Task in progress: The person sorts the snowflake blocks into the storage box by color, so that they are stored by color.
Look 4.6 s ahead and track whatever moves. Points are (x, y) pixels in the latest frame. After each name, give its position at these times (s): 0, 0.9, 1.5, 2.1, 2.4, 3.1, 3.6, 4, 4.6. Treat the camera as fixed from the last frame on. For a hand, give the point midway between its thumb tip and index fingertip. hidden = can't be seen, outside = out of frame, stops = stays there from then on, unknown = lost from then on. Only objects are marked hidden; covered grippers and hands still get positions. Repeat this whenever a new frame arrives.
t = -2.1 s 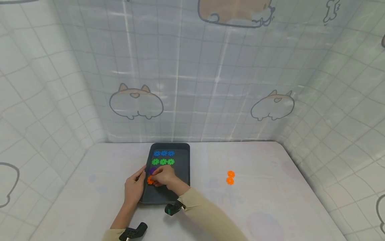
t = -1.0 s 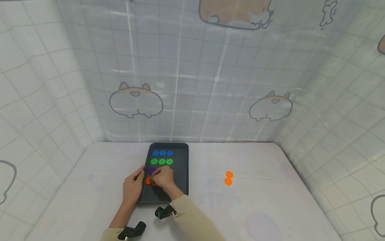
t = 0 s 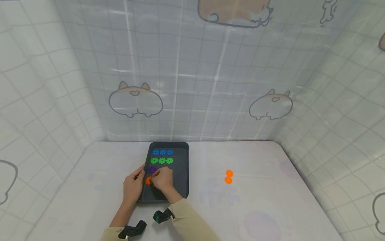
orange snowflake block: (229, 180) (229, 180) (229, 180) (229, 180) (229, 180) (229, 179) (223, 179) (209, 175) (186, 171)
right hand: (145, 180) (161, 168) (201, 163) (224, 173) (227, 179) (226, 183) (220, 180) (205, 174) (181, 168)

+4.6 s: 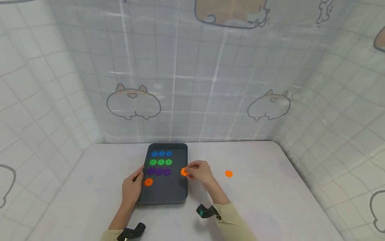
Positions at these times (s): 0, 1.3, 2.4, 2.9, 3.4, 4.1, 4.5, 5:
orange snowflake block: (185, 172) (161, 178) (158, 182) stops
right hand: (180, 170) (156, 176) (152, 180) (153, 181) (152, 182) (152, 183) (152, 181) (164, 169)

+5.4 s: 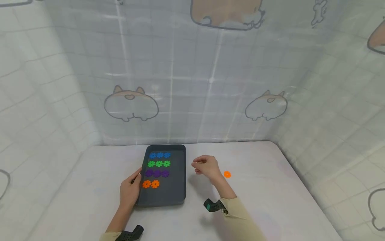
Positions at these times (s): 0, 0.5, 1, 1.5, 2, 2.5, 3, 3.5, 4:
orange snowflake block: (227, 174) (227, 174) (227, 174) (227, 174) (226, 175) (210, 175) (195, 174) (182, 177) (173, 179)
right hand: (187, 164) (212, 167) (224, 172) (223, 174) (222, 174) (205, 173) (189, 173) (176, 174) (165, 177)

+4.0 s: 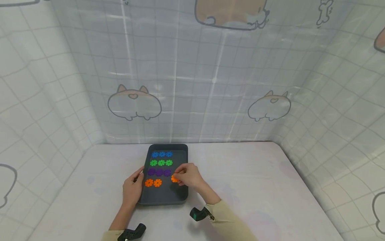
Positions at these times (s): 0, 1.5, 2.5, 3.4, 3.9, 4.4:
orange snowflake block: (175, 178) (166, 182) stops
right hand: (168, 176) (158, 181) (159, 182) (159, 182) (164, 170) (204, 152)

